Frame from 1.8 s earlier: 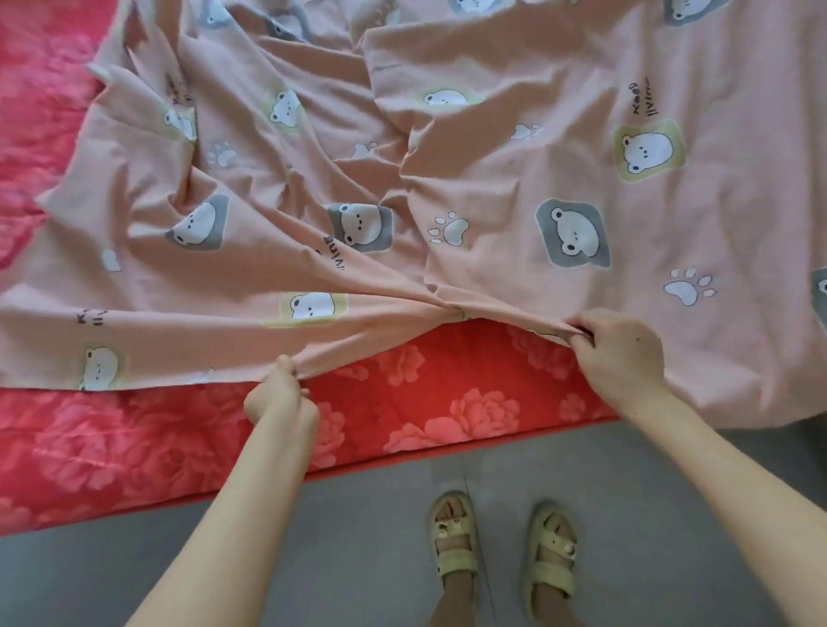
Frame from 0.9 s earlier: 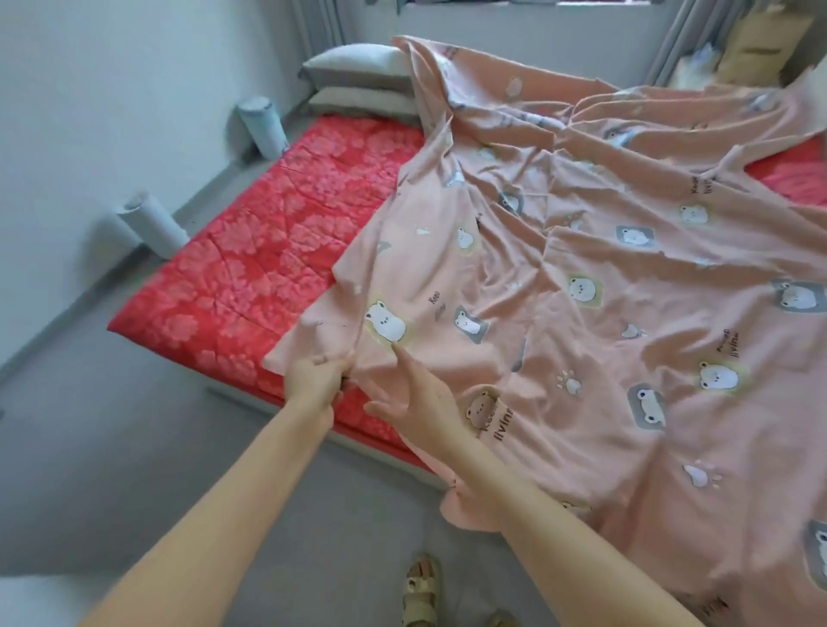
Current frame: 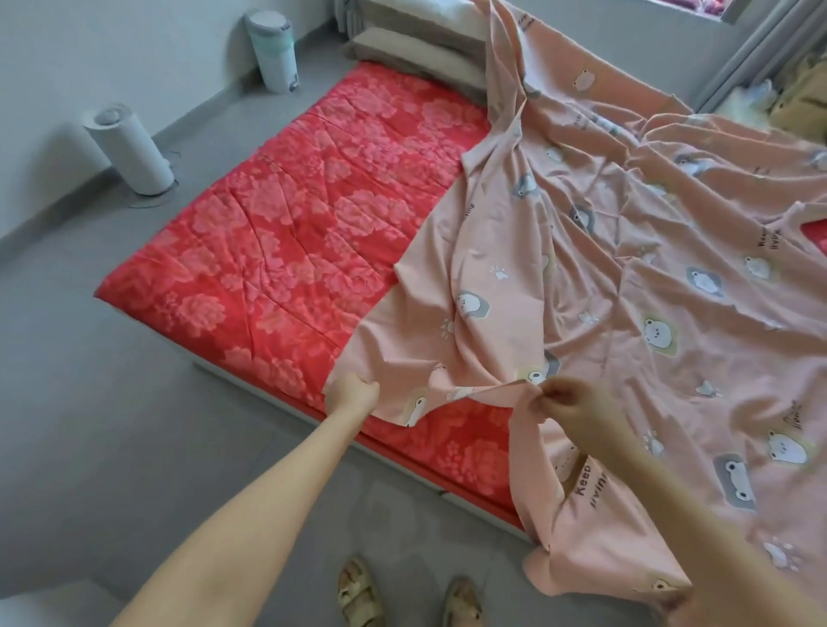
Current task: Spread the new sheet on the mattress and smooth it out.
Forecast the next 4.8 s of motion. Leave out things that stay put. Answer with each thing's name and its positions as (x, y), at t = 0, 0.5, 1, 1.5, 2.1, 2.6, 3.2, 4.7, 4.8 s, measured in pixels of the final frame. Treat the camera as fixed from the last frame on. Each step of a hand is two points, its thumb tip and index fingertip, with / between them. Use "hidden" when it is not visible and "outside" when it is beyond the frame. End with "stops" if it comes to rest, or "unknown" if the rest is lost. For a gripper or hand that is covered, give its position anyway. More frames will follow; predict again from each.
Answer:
pink bear-print bed sheet: (633, 278) (558, 274) (532, 279) (473, 213) (291, 149) (260, 126) (200, 92) (567, 296) (567, 296)
left hand: (368, 387)/(374, 399) (380, 339)/(372, 362) (374, 329)/(375, 331) (227, 235)/(227, 238) (46, 221)/(33, 220) (82, 219)/(72, 211) (103, 174)/(99, 177) (284, 243)/(277, 250) (330, 279)/(324, 285)
right hand: (537, 402)/(537, 411) (517, 390)/(522, 398) (488, 405)/(491, 397) (329, 299)/(358, 274) (130, 245)/(158, 207) (186, 190)/(184, 198) (94, 145)/(86, 156) (304, 328)/(321, 327) (354, 397)/(368, 392)

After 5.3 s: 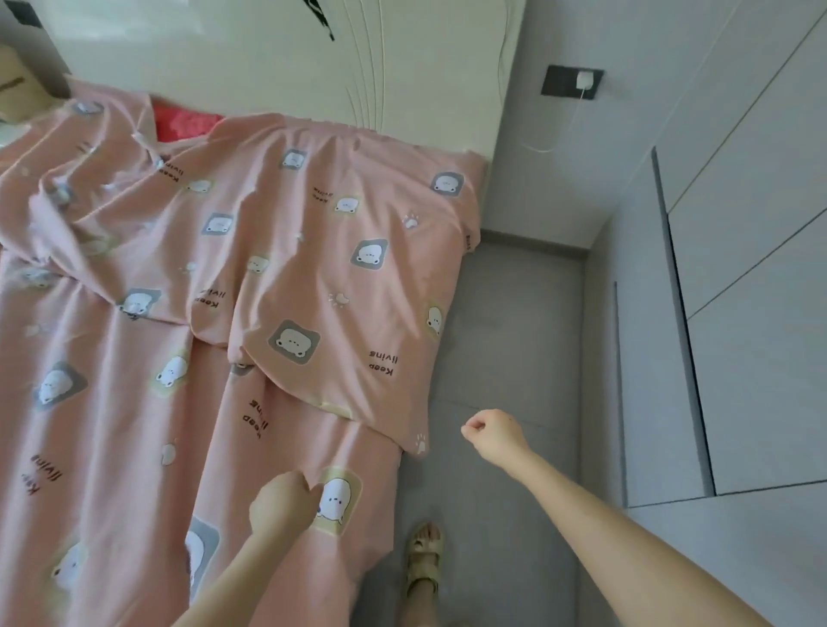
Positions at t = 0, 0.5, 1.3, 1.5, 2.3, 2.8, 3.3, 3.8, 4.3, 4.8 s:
pink bear-print bed sheet: (207, 323) (207, 323) (207, 323) (207, 323) outside outside outside outside (154, 626) outside
left hand: (311, 479)/(299, 497) (242, 562)/(241, 576) outside outside outside outside outside outside outside outside
right hand: (466, 425)/(469, 436) (415, 504)/(419, 508) outside outside outside outside outside outside outside outside

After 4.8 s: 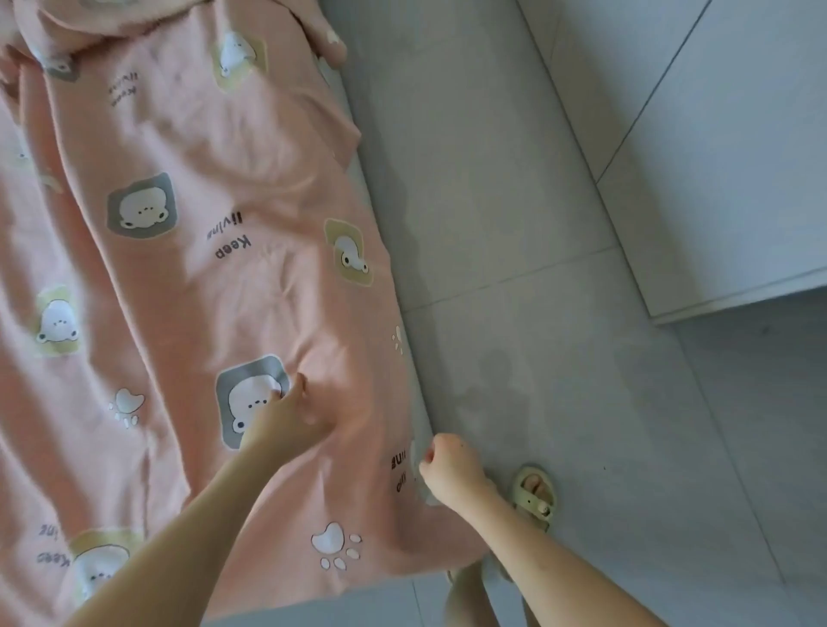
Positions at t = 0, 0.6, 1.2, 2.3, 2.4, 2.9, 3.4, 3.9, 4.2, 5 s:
pink bear-print bed sheet: (194, 284) (167, 208) (167, 208) (167, 208) (167, 208) outside outside outside outside outside
left hand: (331, 416)/(298, 372) (216, 107)/(203, 108) outside outside outside outside outside outside outside outside
right hand: (429, 452)/(434, 462) (397, 34)/(393, 35) outside outside outside outside outside outside outside outside

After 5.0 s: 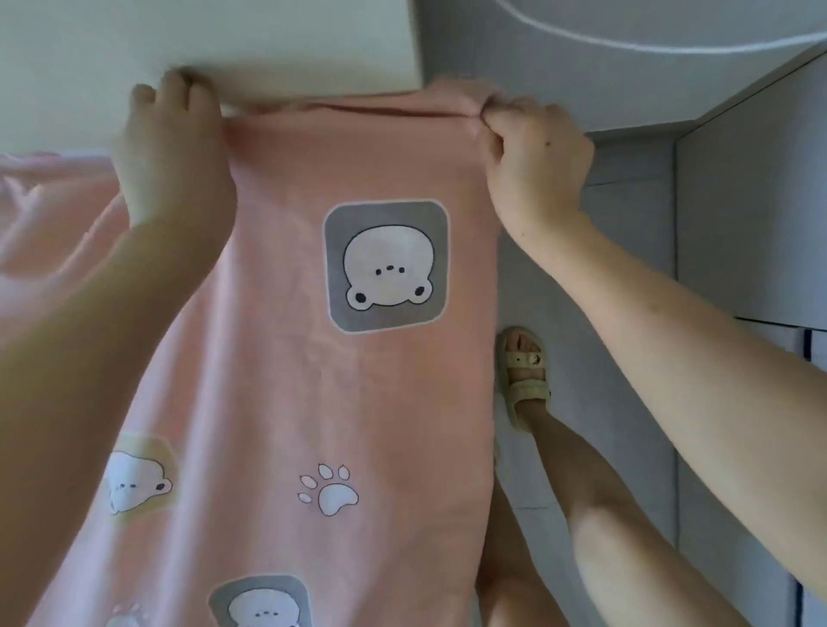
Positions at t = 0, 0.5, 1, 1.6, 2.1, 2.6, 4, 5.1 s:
pink bear-print bed sheet: (284, 375) (251, 394) (176, 418) (122, 565) stops
left hand: (173, 146)/(184, 109) (259, 269)/(236, 224) (287, 302)/(266, 252) outside outside outside outside outside
right hand: (482, 111)/(497, 134) (429, 347)/(418, 339) (432, 372)/(436, 379) outside outside outside outside outside

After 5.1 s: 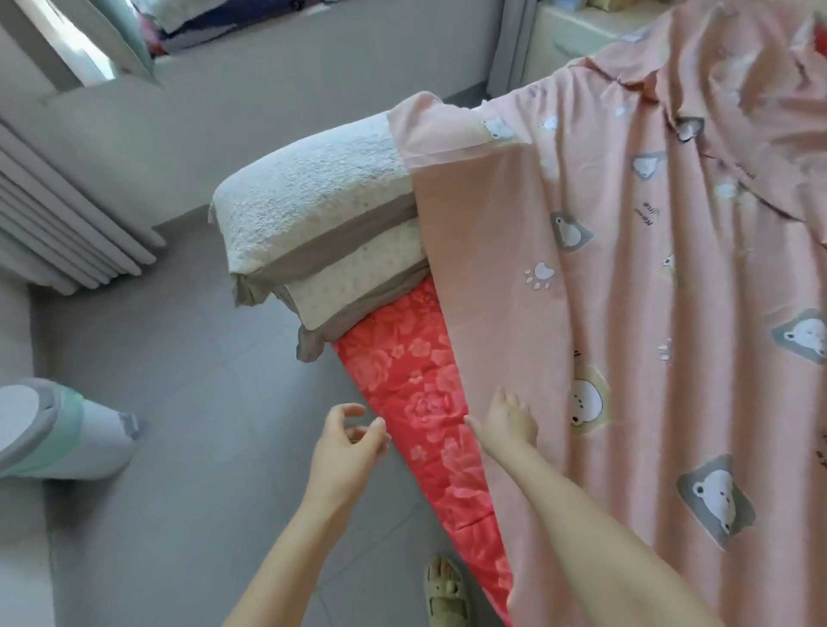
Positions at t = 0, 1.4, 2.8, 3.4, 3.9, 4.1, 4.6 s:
pink bear-print bed sheet: (659, 284) (674, 237) (548, 52) (582, 72) outside outside (91, 56)
left hand: (380, 418)/(368, 405) (451, 202)/(434, 245) (290, 90)/(277, 139) (379, 182)/(373, 174) outside/(225, 5) (156, 22)/(171, 53) outside
right hand: (466, 412)/(503, 384) (416, 350)/(428, 373) (352, 148)/(360, 156) (400, 119)/(397, 124) (283, 189)/(269, 189) (254, 213)/(255, 226) (92, 290)/(55, 289)

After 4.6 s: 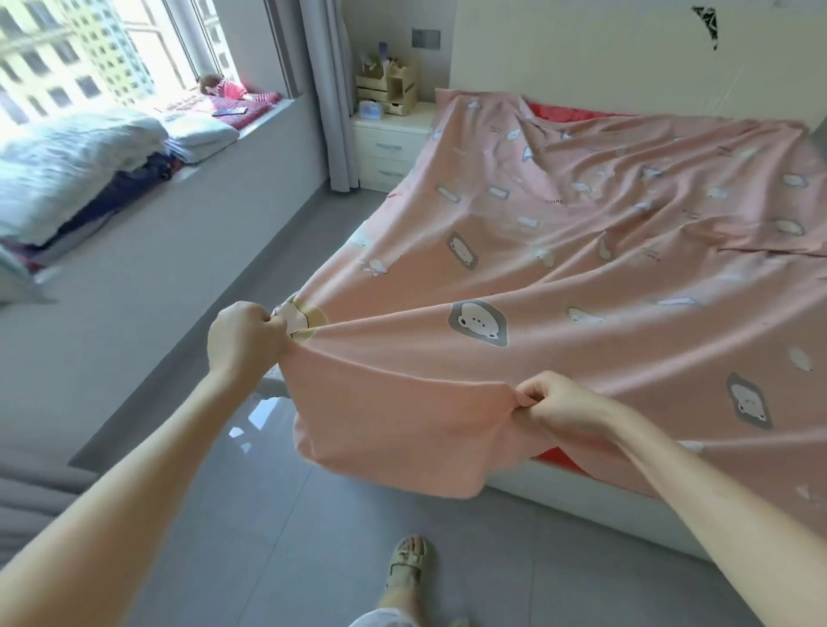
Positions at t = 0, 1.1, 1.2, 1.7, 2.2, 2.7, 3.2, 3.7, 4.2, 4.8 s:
pink bear-print bed sheet: (581, 278) (556, 279) (556, 279) (556, 279) (556, 279) outside outside outside (525, 281) (525, 281)
left hand: (269, 329)/(263, 344) (625, 326)/(626, 323) (679, 345)/(675, 341) outside outside outside outside outside outside (627, 493)/(626, 500)
right hand: (525, 422)/(528, 428) (793, 499)/(782, 500) outside outside outside outside outside outside outside (726, 404)/(735, 413)

